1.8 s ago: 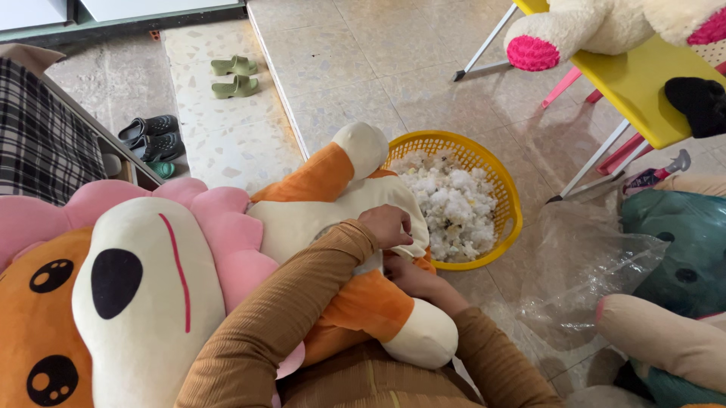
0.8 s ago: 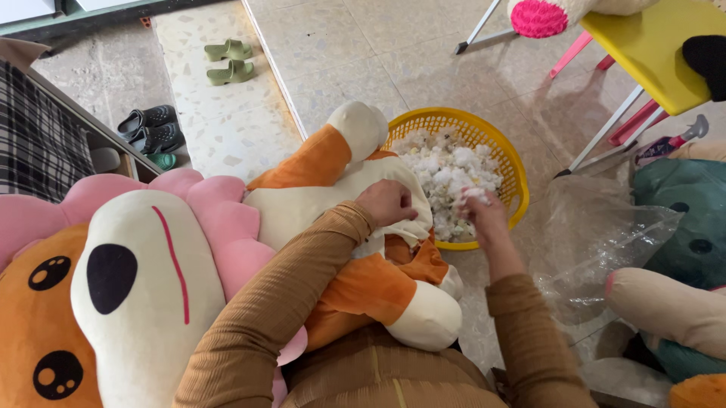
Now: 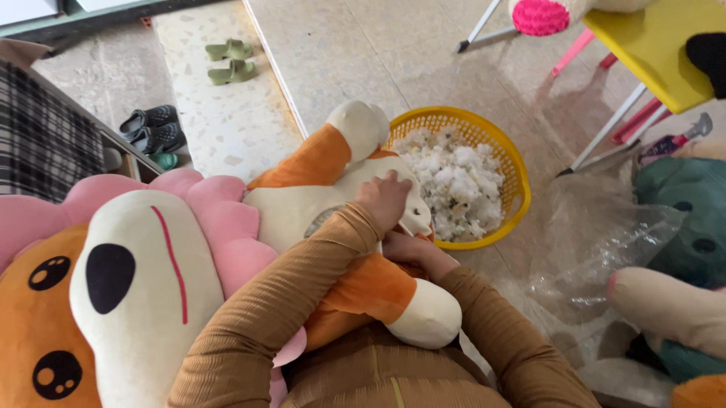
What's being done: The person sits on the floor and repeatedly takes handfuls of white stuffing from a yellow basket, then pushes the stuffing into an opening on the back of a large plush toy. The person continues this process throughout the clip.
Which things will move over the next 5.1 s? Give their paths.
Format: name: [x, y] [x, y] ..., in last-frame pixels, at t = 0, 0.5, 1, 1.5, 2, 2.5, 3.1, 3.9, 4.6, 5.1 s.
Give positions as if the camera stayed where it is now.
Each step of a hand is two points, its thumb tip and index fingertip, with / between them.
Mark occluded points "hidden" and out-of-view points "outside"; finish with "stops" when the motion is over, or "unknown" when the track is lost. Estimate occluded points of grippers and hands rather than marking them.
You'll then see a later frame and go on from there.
clump of white stuffing: hidden hidden hidden [404, 224] [396, 223] [405, 224] [420, 215] [425, 218] [430, 210] [473, 165]
left hand: [398, 199]/[404, 189] [397, 203]/[409, 200] [397, 210]/[398, 202] [393, 229]/[395, 202] [376, 240]/[378, 220] [380, 240]/[380, 220] [403, 247]/[405, 205] [397, 243]/[415, 211] [426, 200]/[426, 179] [460, 141]/[447, 138]
right hand: [365, 255]/[359, 239] [367, 240]/[373, 211] [399, 233]/[400, 208] [401, 232]/[403, 205] [394, 235]/[396, 210] [420, 220]/[418, 203] [448, 207]/[451, 194] [454, 206]/[460, 197] [425, 219]/[419, 215] [502, 182]/[492, 175]

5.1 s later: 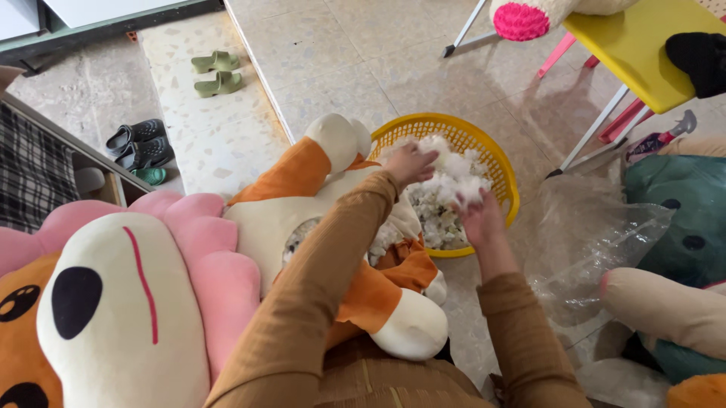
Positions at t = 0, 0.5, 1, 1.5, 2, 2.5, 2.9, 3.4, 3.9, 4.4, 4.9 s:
clump of white stuffing: hidden hidden [390, 234] [377, 249] [377, 249] [395, 225] [403, 218] [450, 199] [433, 202] [449, 170] hidden
left hand: [436, 150]/[425, 147] [401, 226]/[393, 214] [380, 245]/[384, 222] [369, 236]/[374, 221] [378, 240]/[378, 219] [388, 221]/[390, 206] [388, 256]/[390, 224] [364, 270]/[364, 252] [421, 204]/[425, 193] [432, 160]/[415, 123] [386, 225]/[384, 218]
right hand: [481, 188]/[471, 182] [434, 218]/[429, 208] [385, 251]/[389, 227] [415, 237]/[410, 228] [458, 216]/[458, 208] [405, 241]/[407, 208] [413, 226]/[413, 207] [449, 211]/[450, 198] [445, 213]/[444, 202] [467, 180]/[486, 159] [399, 255]/[394, 231]

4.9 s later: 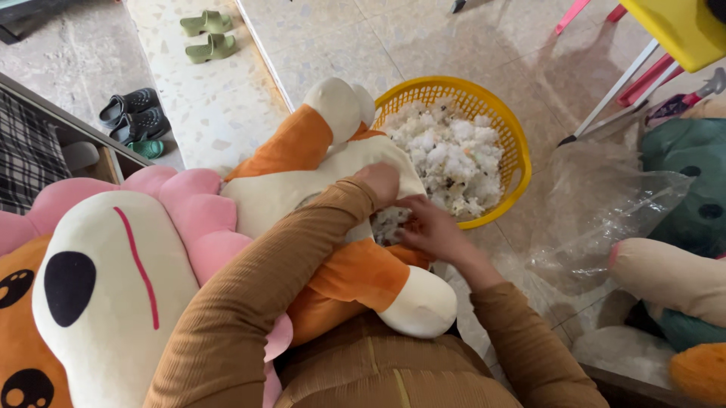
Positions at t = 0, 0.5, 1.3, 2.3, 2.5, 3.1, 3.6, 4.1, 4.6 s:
clump of white stuffing: [389, 222] [403, 209] [466, 187] hidden hidden hidden hidden hidden hidden
left hand: [390, 201]/[387, 193] [398, 226]/[395, 220] [412, 187]/[412, 177] [375, 235]/[374, 224] [377, 208]/[376, 199] [397, 217]/[399, 199] [391, 203]/[394, 193] [374, 206]/[391, 193] [391, 239]/[399, 212]
right hand: [403, 233]/[398, 208] [413, 204]/[408, 197] [468, 190]/[466, 187] [384, 245]/[377, 230] [359, 244]/[353, 226] [353, 254]/[342, 242] [381, 219]/[377, 206] [413, 228]/[404, 195] [415, 219]/[412, 208]

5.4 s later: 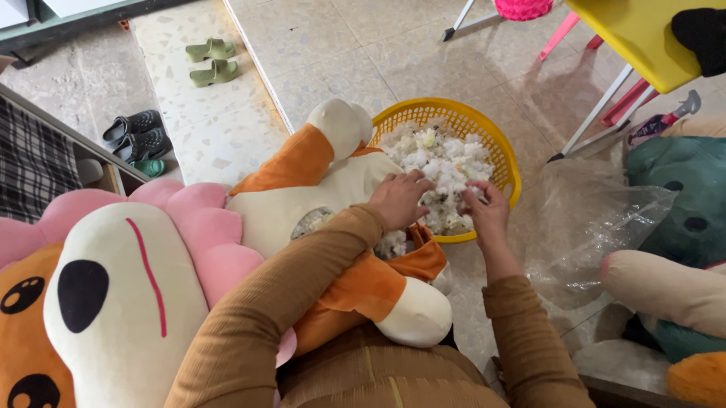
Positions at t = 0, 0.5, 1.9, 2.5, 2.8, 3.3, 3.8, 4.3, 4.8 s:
clump of white stuffing: [392, 241] [397, 216] [415, 206] [427, 188] [438, 184] [431, 180] [423, 181] [460, 167] hidden
left hand: [426, 213]/[433, 188] [412, 185]/[410, 179] [403, 234]/[407, 201] [418, 203]/[413, 184] [408, 182]/[410, 173] [405, 177]/[405, 174] [420, 182]/[416, 179] [456, 165]/[435, 131] [378, 244]/[362, 233]
right hand: [464, 191]/[467, 182] [417, 232]/[419, 201] [422, 197]/[424, 191] [453, 183]/[455, 177] [476, 187]/[476, 181] [496, 167]/[490, 165] [426, 195]/[430, 171] [477, 177]/[490, 159] [377, 254]/[375, 221]

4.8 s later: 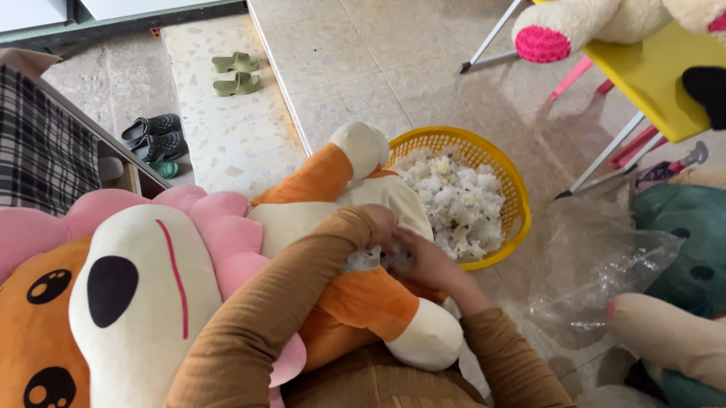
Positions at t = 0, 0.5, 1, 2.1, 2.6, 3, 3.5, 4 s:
clump of white stuffing: [396, 256] [399, 253] [407, 239] [415, 246] [425, 220] [426, 225] [469, 216] [451, 206]
left hand: [391, 256]/[375, 244] [395, 257]/[394, 229] [395, 253]/[402, 230] [411, 240]/[411, 221] [418, 208]/[412, 194] [419, 222]/[423, 205] [408, 220]/[403, 202] [448, 215]/[443, 203]
right hand: [392, 266]/[391, 233] [410, 253]/[407, 239] [417, 244]/[414, 226] [491, 209]/[489, 198] [440, 224]/[445, 199] [443, 225]/[441, 205] [480, 218]/[484, 203] [459, 217]/[463, 201]

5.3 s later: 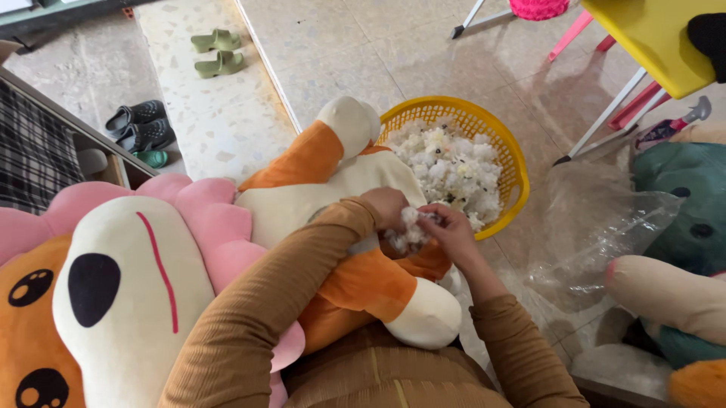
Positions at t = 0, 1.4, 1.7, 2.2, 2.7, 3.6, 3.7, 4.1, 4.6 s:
clump of white stuffing: [411, 227] [419, 202] [421, 198] [457, 194] [401, 186] hidden hidden hidden hidden
left hand: [402, 234]/[405, 220] [411, 193]/[413, 186] [416, 196]/[418, 182] [401, 179]/[401, 169] [409, 189]/[406, 175] [449, 169]/[439, 129] [444, 184]/[442, 142] [398, 214]/[394, 206] [420, 220]/[421, 197]
right hand: [419, 222]/[418, 214] [416, 212]/[416, 193] [421, 209]/[426, 187] [456, 199]/[461, 192] [455, 182]/[461, 161] [460, 187]/[471, 151] [456, 195]/[463, 154] [407, 239]/[406, 211] [448, 207]/[445, 200]

